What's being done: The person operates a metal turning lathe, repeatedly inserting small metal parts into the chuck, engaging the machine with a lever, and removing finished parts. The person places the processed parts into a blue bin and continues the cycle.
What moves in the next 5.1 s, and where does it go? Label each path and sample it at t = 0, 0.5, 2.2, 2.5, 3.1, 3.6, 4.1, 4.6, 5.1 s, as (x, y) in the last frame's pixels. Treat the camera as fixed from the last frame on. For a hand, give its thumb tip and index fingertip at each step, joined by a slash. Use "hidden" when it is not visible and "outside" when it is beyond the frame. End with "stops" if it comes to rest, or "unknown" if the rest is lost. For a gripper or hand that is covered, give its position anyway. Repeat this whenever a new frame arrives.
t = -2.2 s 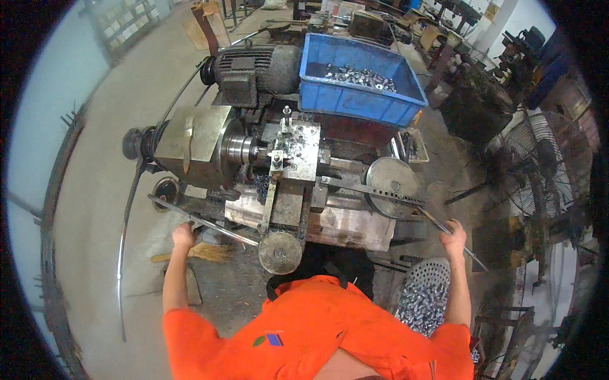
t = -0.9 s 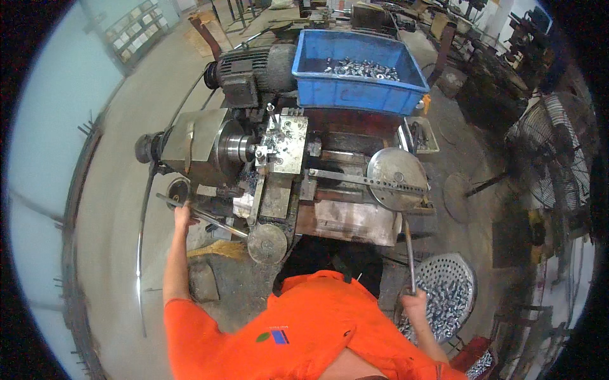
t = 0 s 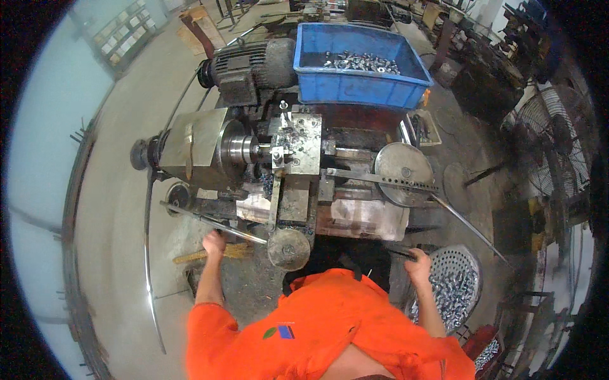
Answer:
long curved chuck lever: (147, 218) (147, 218) (159, 215) (156, 220) (144, 213) (146, 214) (148, 217) (162, 236) (162, 235)
small metal part: hidden hidden hidden hidden hidden (450, 269) (450, 241) (319, 168) hidden
left hand: (226, 232)/(216, 235) (226, 237)/(218, 234) (169, 240)/(171, 238) (161, 240)/(164, 240) (154, 231)/(156, 233) (153, 232)/(155, 230) (155, 233)/(159, 237) (172, 257)/(164, 255) (176, 277)/(170, 279)
right hand: (407, 262)/(409, 250) (411, 220)/(410, 207) (348, 93)/(346, 72) (422, 178)/(415, 157) (450, 277)/(451, 277) (443, 273)/(447, 274) (452, 254)/(448, 247) (333, 183)/(315, 169) (263, 158)/(263, 154)

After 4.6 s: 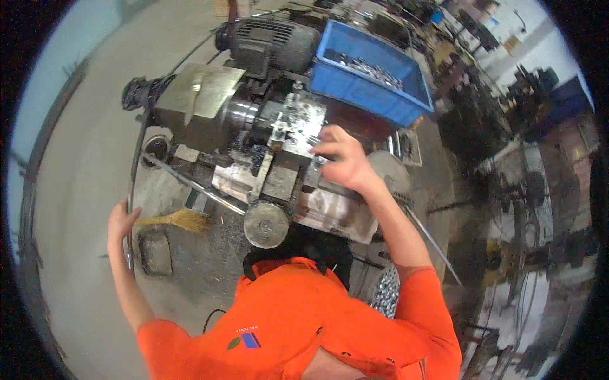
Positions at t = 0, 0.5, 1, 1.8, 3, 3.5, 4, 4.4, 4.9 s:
steel feed lever on large disc: (434, 245) hidden hidden (434, 242) (387, 260) (430, 247) (435, 246) stops
long curved chuck lever: (131, 185) (132, 185) (113, 169) (118, 164) stops
small metal part: (316, 152) hidden hidden (263, 120) stops
left hand: (136, 211)/(128, 208) (135, 234)/(129, 235) (93, 214)/(91, 213) (182, 196)/(180, 191) (168, 160)/(170, 173) (174, 160)/(176, 174) (194, 197)/(183, 198) (192, 207)/(184, 201) (120, 179)/(116, 172)
right hand: (328, 168)/(314, 151) (260, 130)/(261, 127) (267, 125)/(270, 122) (422, 233)/(425, 222) (371, 290)/(371, 290) (429, 257)/(439, 247) (394, 266)/(402, 254) (401, 242)/(403, 231) (281, 130)/(277, 118)

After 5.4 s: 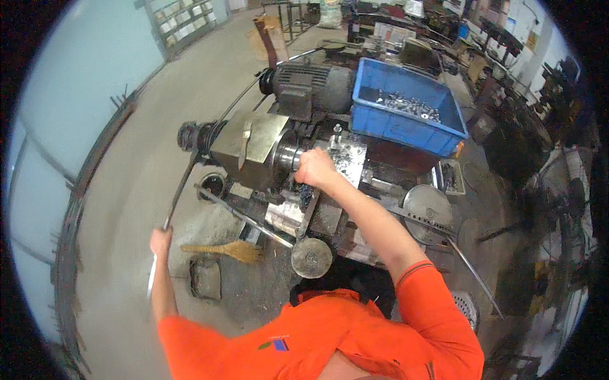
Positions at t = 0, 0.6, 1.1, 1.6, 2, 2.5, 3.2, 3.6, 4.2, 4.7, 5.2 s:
steel feed lever on large disc: (478, 278) (478, 278) (478, 278) (478, 278) (478, 278) (478, 278) (478, 278) (478, 278) (478, 278) (477, 278) (457, 282)
long curved chuck lever: (174, 204) (193, 203) (181, 201) (172, 191) (184, 205) (194, 203) (192, 212) (190, 213) (169, 191) (179, 195) (179, 195)
small metal part: (324, 152) (341, 138) hidden hidden hidden hidden hidden hidden hidden hidden hidden
small metal part: hidden hidden hidden hidden hidden (459, 277) hidden hidden (314, 162) stops
left hand: (171, 231)/(164, 236) (194, 236)/(191, 233) (185, 220)/(186, 217) (171, 212)/(177, 215) (186, 224)/(185, 227) (196, 226)/(197, 225) (195, 255)/(188, 254) (187, 254)/(181, 254) (156, 222)/(154, 219) (235, 230)/(236, 222) (213, 200)/(215, 205)
right hand: (303, 175)/(307, 168) (345, 149)/(347, 145) (457, 239)/(461, 224) (452, 324)/(452, 326) (450, 311)/(449, 314) (469, 279)/(462, 277) (315, 170)/(320, 163) (312, 164)/(320, 163) (351, 173)/(350, 165) (467, 260)/(469, 256) (459, 303)/(463, 302)

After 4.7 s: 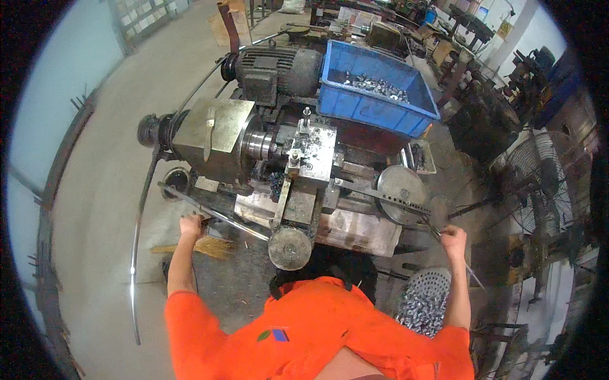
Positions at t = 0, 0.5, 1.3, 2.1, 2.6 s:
steel feed lever on large disc: (456, 253) (434, 258) (406, 265) (454, 251) (454, 251)
short steel lever on small disc: (214, 214) (209, 216) (200, 213) (207, 216) (207, 216)
steel lathe tool carriage: (314, 152) (309, 152) (299, 149) (308, 153) (308, 153)
left hand: (202, 229)/(201, 220) (176, 201)/(178, 205) (185, 194)/(188, 207) (215, 227)/(206, 226) (217, 230)/(207, 226)
right hand: (443, 236)/(444, 231) (439, 278)/(442, 276) (399, 299)/(401, 294) (401, 277)/(408, 264) (403, 255)/(404, 243)

